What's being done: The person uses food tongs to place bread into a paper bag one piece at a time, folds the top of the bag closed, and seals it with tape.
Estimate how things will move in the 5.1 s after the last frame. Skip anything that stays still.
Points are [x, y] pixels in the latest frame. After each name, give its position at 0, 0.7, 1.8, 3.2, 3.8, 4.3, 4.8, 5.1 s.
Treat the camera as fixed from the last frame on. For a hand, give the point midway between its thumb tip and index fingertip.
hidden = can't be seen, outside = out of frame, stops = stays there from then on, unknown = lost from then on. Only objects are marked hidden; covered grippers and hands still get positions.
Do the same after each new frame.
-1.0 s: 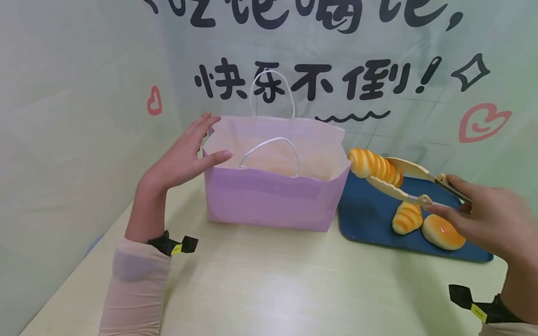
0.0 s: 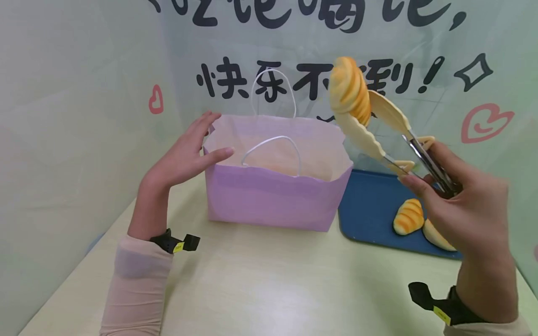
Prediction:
cream and steel food tongs: [399, 149] [337, 150] [337, 146] [436, 183] [436, 202] [429, 212] [428, 206] [428, 193]
long spiral bread roll: [350, 92] [289, 107] hidden hidden hidden hidden hidden hidden
small striped croissant: [409, 217] [409, 217] [409, 217] [409, 217] [409, 217] [409, 217] [408, 211] [406, 195]
right hand: [401, 164] [344, 161] [341, 155] [432, 190] [432, 215] [428, 223] [426, 218] [426, 200]

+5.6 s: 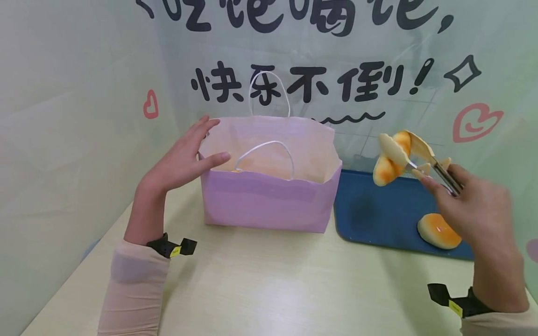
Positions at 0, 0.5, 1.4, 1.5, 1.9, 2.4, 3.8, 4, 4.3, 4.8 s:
cream and steel food tongs: [422, 162] [406, 135] [355, 146] [363, 146] [424, 156] [453, 194] [460, 238] [460, 236] [454, 217] [425, 171]
small striped croissant: [393, 159] [372, 121] [318, 171] stops
round golden bun: [439, 231] [439, 231] [439, 231] [439, 231] [439, 231] [439, 231] [443, 230] [440, 227] [430, 204] [389, 151]
right hand: [422, 180] [404, 151] [362, 158] [368, 159] [422, 172] [450, 206] [462, 250] [461, 248] [455, 230] [427, 188]

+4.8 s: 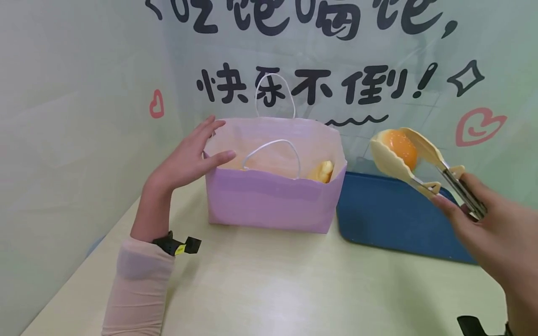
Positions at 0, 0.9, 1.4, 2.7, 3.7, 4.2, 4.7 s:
cream and steel food tongs: [429, 173] [313, 144] [309, 134] [427, 200] [426, 205] [438, 215] [438, 215]
round golden bun: [396, 151] [283, 133] hidden hidden hidden hidden hidden
pink paper bag: [274, 180] [274, 180] [274, 180] [274, 180] [274, 180] [274, 180] [280, 169]
right hand: [430, 189] [320, 150] [317, 140] [422, 203] [421, 207] [342, 212] [323, 200]

